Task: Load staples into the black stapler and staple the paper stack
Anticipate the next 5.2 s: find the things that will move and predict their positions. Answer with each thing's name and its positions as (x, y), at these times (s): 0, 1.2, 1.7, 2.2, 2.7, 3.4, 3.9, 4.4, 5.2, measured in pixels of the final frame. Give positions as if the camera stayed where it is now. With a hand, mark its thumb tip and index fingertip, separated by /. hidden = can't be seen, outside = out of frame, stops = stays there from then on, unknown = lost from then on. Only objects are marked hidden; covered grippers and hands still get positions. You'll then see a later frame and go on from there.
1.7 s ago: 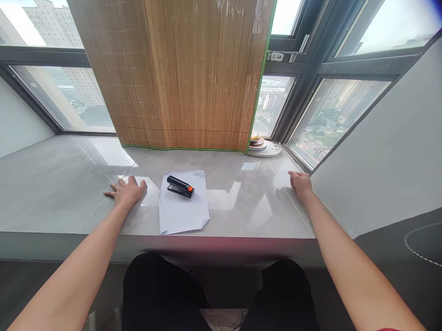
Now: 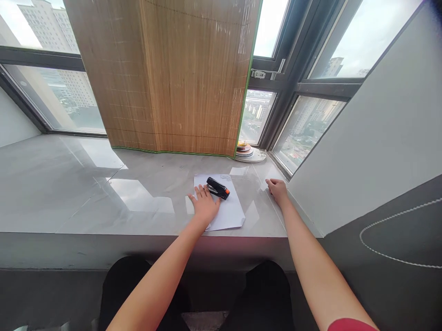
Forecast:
black stapler with orange button: (218, 188) (221, 187) (221, 187) (221, 187) (220, 188) (221, 189) (196, 181) (220, 186) (220, 187)
left hand: (220, 197)/(208, 185) (204, 190)/(203, 185) (203, 189)/(203, 185) (195, 179)/(199, 181) (192, 178)/(196, 180) (178, 171)/(188, 169) (177, 171)/(187, 171) (176, 174)/(177, 179) (196, 176)/(197, 170)
right hand: (266, 179)/(273, 187) (227, 192)/(226, 185) (238, 181)/(232, 185) (236, 180)/(235, 192) (229, 185)/(231, 183) (221, 193)/(221, 186) (201, 188)/(192, 183) (218, 189)/(218, 183) (217, 186)/(217, 182)

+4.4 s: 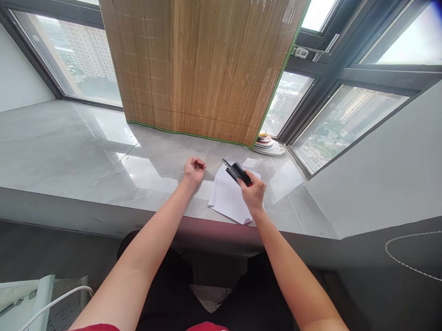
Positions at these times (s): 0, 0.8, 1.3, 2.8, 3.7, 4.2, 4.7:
small strip of staples: (198, 165) (213, 165) (220, 164) (263, 163) stops
left hand: (194, 156)/(195, 161) (218, 160)/(219, 154) (223, 166)/(227, 159) (207, 154)/(197, 165) (199, 153)/(201, 151) (197, 162)/(201, 161) (200, 157)/(199, 158)
right hand: (238, 177)/(238, 170) (239, 173)/(239, 169) (224, 168)/(219, 164) (263, 164)/(266, 163) (264, 169)/(270, 176) stops

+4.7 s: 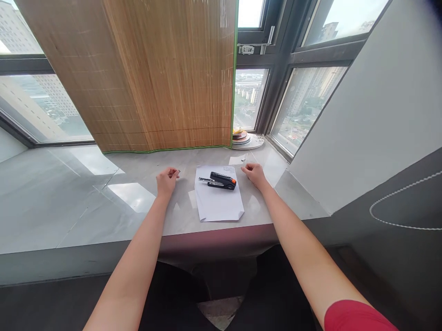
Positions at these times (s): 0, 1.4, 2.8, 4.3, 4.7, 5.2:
black stapler with orange button: (222, 181) (222, 181) (231, 167) (236, 168) stops
small strip of staples: (178, 172) (205, 182) hidden hidden hidden hidden
left hand: (178, 172)/(178, 173) (207, 184)/(207, 184) (206, 174)/(204, 171) (232, 184)/(239, 178) (232, 185)/(239, 178) unknown
right hand: (242, 168)/(249, 173) (223, 186)/(220, 180) (228, 173)/(229, 166) (237, 164)/(232, 161) stops

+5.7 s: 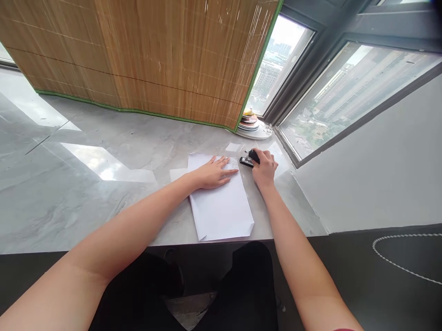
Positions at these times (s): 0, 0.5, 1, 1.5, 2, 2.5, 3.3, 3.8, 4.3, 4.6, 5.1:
black stapler with orange button: (250, 158) (253, 158) (214, 175) (219, 178) (219, 178) (219, 178) (255, 180) stops
white paper stack: (219, 198) (219, 198) (219, 198) (219, 198) (219, 198) (219, 198) (255, 197) stops
left hand: (230, 180)/(238, 172) (231, 175)/(234, 162) (185, 128)/(182, 141) (186, 130)/(183, 140) (188, 129)/(185, 143) (192, 133)/(186, 145) (194, 136)/(190, 146) (195, 136)/(193, 145) (193, 142)/(183, 149) (191, 153)/(187, 160) (62, 167)/(47, 164)
right hand: (254, 163)/(250, 151) (254, 160)/(258, 156) (212, 180)/(215, 175) (262, 161)/(263, 166) (256, 163)/(256, 167) (252, 157)/(249, 164) (258, 189)/(254, 181) (280, 169)/(280, 176) (275, 171)/(274, 176) (274, 171)/(273, 175) (267, 166)/(266, 166)

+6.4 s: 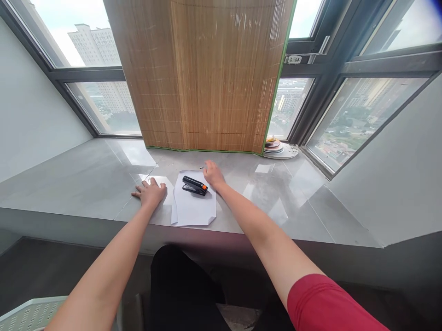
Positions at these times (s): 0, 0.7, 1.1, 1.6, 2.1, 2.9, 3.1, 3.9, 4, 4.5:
black stapler with orange button: (195, 186) (193, 183) (193, 183) (194, 185) (231, 192) (250, 192) (251, 191) (253, 194) stops
white paper stack: (194, 199) (193, 195) (193, 195) (193, 197) (231, 205) (247, 203) stops
left hand: (162, 183)/(154, 182) (162, 183)/(153, 182) (160, 184)/(152, 183) (188, 191)/(185, 183) (226, 199)/(219, 187) (238, 201)/(232, 189) (238, 200)/(232, 189) (236, 200)/(229, 187) (236, 200)/(229, 186) (234, 193)/(230, 187)
right hand: (208, 169)/(206, 166) (314, 194)/(313, 201) (314, 193)/(313, 200) (314, 192)/(312, 199) (301, 195)/(298, 200) (262, 198)/(254, 189) (258, 198)/(254, 189) (267, 197)/(261, 192) (268, 197)/(261, 193) (253, 197)/(252, 186)

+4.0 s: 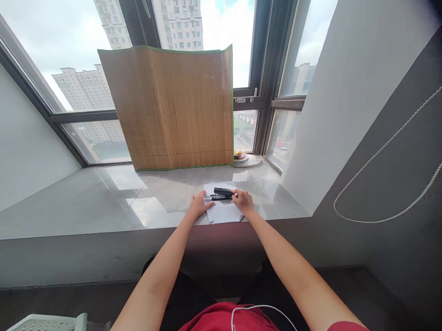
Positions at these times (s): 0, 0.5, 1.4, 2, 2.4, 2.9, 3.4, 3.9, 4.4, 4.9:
black stapler with orange button: (223, 194) (223, 194) (210, 197) (213, 194) (209, 191) stops
small strip of staples: (185, 181) (185, 181) (185, 181) (185, 181) (185, 181) (185, 181) (185, 181) (185, 181) (187, 188) (190, 194)
small strip of staples: hidden hidden (200, 195) (199, 199) (201, 191) (228, 181) (244, 180) stops
left hand: (213, 203)/(208, 193) (211, 197)/(209, 193) (196, 195)/(199, 189) (193, 192)/(205, 189) (198, 191)/(210, 190) (190, 194)/(191, 192) (188, 204)/(185, 200) (187, 205)/(185, 202) (187, 181)/(187, 181) (185, 196)/(189, 193)
right hand: (236, 196)/(232, 194) (225, 198)/(224, 189) (220, 203)/(210, 201) (215, 192)/(213, 189) (207, 200)/(200, 203) (232, 184)/(229, 185) (247, 179)/(245, 178) (253, 187)/(253, 190) (251, 189)/(254, 195) (252, 189)/(254, 195)

